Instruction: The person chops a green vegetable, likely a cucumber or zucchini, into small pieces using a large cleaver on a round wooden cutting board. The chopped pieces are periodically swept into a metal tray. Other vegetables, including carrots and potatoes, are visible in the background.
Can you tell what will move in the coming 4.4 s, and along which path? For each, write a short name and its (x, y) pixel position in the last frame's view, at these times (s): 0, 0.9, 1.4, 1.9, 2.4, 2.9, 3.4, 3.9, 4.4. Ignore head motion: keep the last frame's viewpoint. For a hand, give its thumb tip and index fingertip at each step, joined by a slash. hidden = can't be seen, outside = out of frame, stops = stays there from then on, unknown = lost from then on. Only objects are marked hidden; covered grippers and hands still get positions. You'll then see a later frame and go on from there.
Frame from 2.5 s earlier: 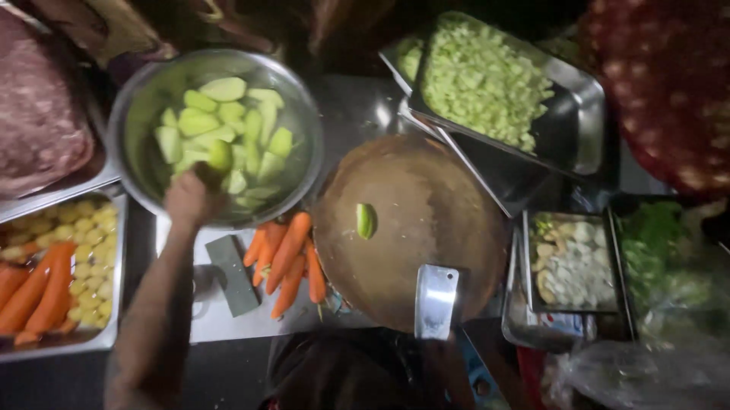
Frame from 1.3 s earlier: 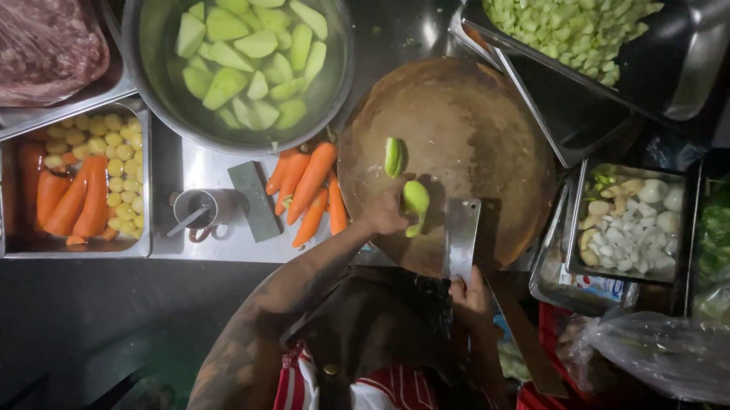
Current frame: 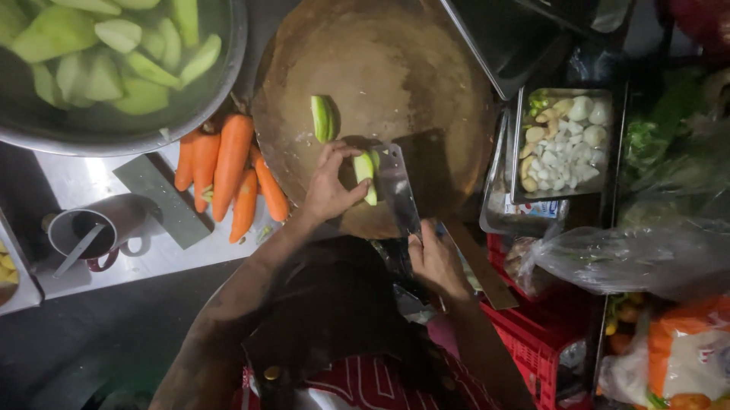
steel cleaver: (397, 191) (396, 183) (388, 174) (374, 162) (370, 170) (366, 169) (393, 174) (386, 175) (376, 161)
left hand: (370, 182)/(359, 153) (367, 181)/(360, 152) (366, 178)/(359, 150) (365, 181)/(359, 152) (362, 181)/(354, 152) (365, 180)/(353, 149) (353, 179)/(345, 153) (360, 186)/(354, 172) (361, 187)/(355, 171)
right hand: (413, 237)/(420, 222) (414, 229)/(426, 212) (403, 222)/(413, 208) (389, 212)/(398, 190) (373, 225)/(389, 204) (370, 222)/(382, 203) (401, 220)/(410, 207) (397, 231)/(405, 212) (393, 211)/(400, 194)

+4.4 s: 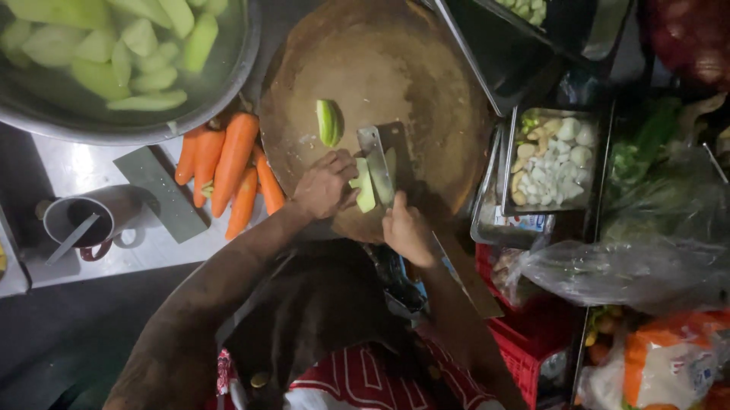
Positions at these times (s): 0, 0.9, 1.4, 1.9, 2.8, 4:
steel cleaver: (376, 166) (373, 169) (372, 168) (402, 167) (385, 165) (381, 160)
left hand: (362, 191)/(356, 175) (354, 185)/(355, 178) (353, 189)/(353, 182) (366, 215)/(389, 176) (366, 208)/(360, 178) (358, 207)/(360, 184)
right hand: (390, 215)/(398, 199) (389, 221)/(397, 207) (382, 222)/(390, 206) (407, 214)/(416, 201) (392, 217)/(402, 211) (392, 211)/(401, 203)

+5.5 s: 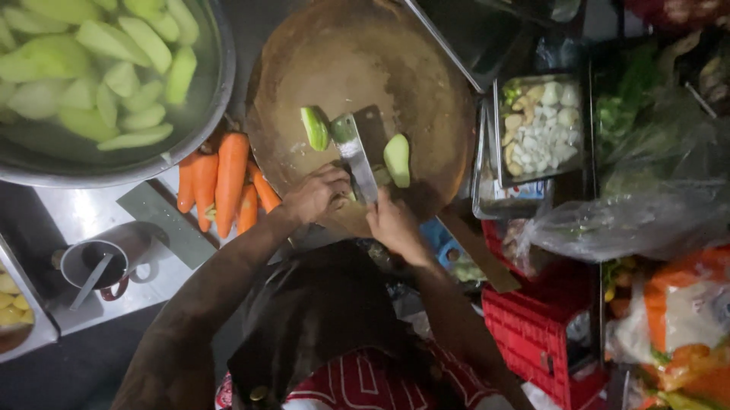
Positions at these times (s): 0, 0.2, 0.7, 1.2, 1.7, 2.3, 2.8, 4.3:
steel cleaver: (355, 159) (348, 160) (373, 149) (411, 177) (409, 194) (365, 194) (388, 161) (452, 164)
peeled green vegetable wedge: (351, 192) (365, 185) (371, 183) (378, 181) (380, 184) (370, 174) (395, 132) hidden
flat green vegetable slice: (397, 159) (397, 159) (397, 159) (397, 159) (397, 159) (397, 159) (397, 159) (431, 151)
left hand: (349, 204)/(346, 194) (349, 200)/(346, 193) (350, 156)/(360, 160) (372, 187)/(364, 155) (389, 216)/(372, 156) (390, 179)/(383, 152) (410, 138)/(407, 112) (423, 158)/(424, 145)
right hand: (369, 208)/(378, 204) (359, 213)/(368, 204) (386, 198)/(382, 180) (427, 220)/(433, 212) (414, 227)/(415, 219) (359, 238)/(367, 224) (388, 205)/(383, 209) (443, 200)/(453, 183)

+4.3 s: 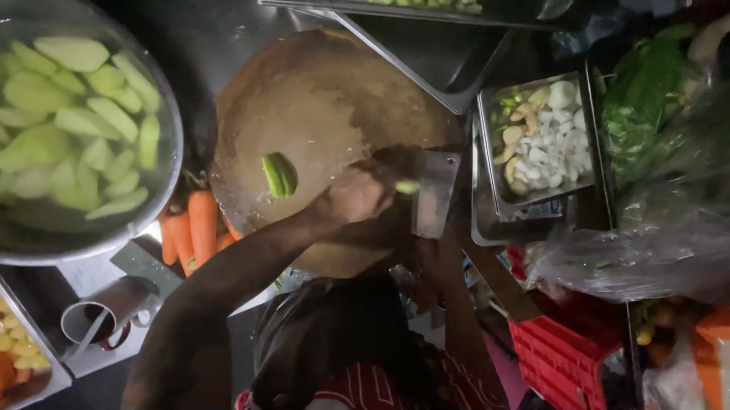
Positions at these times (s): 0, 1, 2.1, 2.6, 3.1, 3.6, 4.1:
steel cleaver: (435, 195) (354, 217) (346, 218) (350, 203) (380, 202) (362, 201) (358, 200)
flat green vegetable slice: (405, 186) (333, 231) (328, 237) (333, 232) (345, 224) stops
left hand: (396, 195)/(397, 180) (331, 232)/(329, 223) (329, 234)/(320, 234) (329, 233)/(325, 224) (344, 241)/(335, 216) (357, 241)/(357, 210) (354, 240)/(355, 212)
right hand: (426, 236)/(437, 215) (378, 269)/(385, 243) (373, 266)/(377, 237) (371, 258)/(377, 238) (385, 252)/(395, 241) (376, 253)/(393, 243) (368, 250)/(382, 241)

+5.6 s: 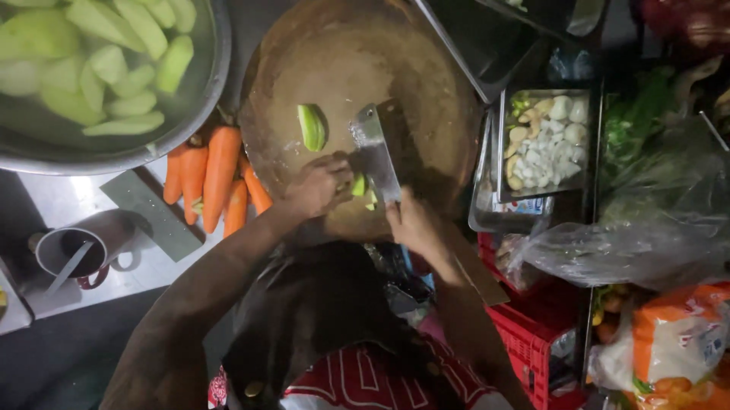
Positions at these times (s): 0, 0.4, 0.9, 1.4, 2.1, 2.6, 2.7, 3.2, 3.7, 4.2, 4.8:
steel cleaver: (378, 155) (378, 154) (367, 150) (363, 157) (370, 154) (394, 165) (412, 170) (411, 180) (362, 184) (392, 152) (509, 34)
flat green vegetable slice: (359, 186) (363, 183) (357, 185) (353, 199) (353, 203) (353, 187) (373, 188) (381, 185) (362, 167) (407, 129) hidden
left hand: (355, 202)/(354, 182) (353, 195)/(351, 185) (355, 191)/(352, 191) (361, 185)/(348, 184) (345, 186)/(343, 180) (337, 162)/(351, 163) (347, 171)/(347, 162) (387, 215)/(369, 158) (383, 179)/(377, 156) (432, 142)/(431, 125) outside
right hand: (387, 205)/(397, 201) (387, 206)/(400, 203) (376, 203)/(387, 201) (366, 209)/(376, 208) (375, 204)/(374, 200) (397, 214)/(394, 206) (409, 215)/(407, 210) (414, 223)/(425, 203) (370, 228)/(377, 198) (398, 203)/(406, 173) (491, 110)/(507, 79)

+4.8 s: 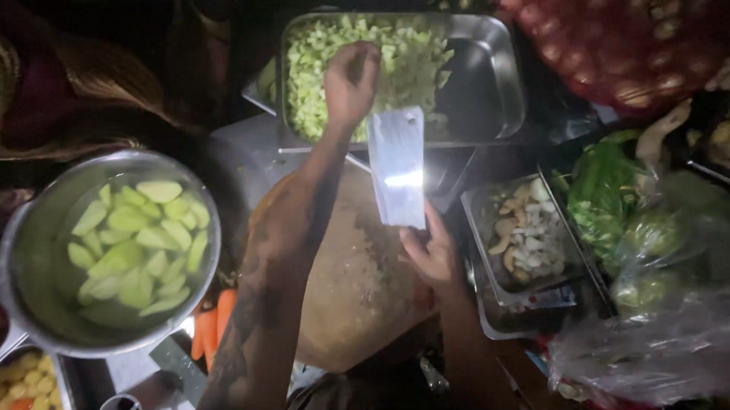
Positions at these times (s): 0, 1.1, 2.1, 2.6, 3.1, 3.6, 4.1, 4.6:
steel cleaver: (398, 169) (400, 261) (406, 260) (409, 257) (402, 256) (376, 286) (379, 297) (375, 299)
narrow peeled green vegetable wedge: hidden hidden hidden hidden hidden (334, 288) (342, 304) (341, 300)
left hand: (372, 57)/(378, 57) (268, 265)/(265, 258) (151, 251)/(149, 229) (110, 281)/(114, 280) (102, 305)/(85, 266) (346, 297)/(334, 266) (344, 301)/(338, 281) (343, 295)/(334, 277)
right hand: (404, 231)/(417, 198) (413, 304)/(420, 278) (412, 305)/(426, 279) (413, 301)/(427, 276) (408, 299)/(419, 276) (389, 334)/(396, 307) (390, 341)/(394, 322) (395, 347)/(405, 318)

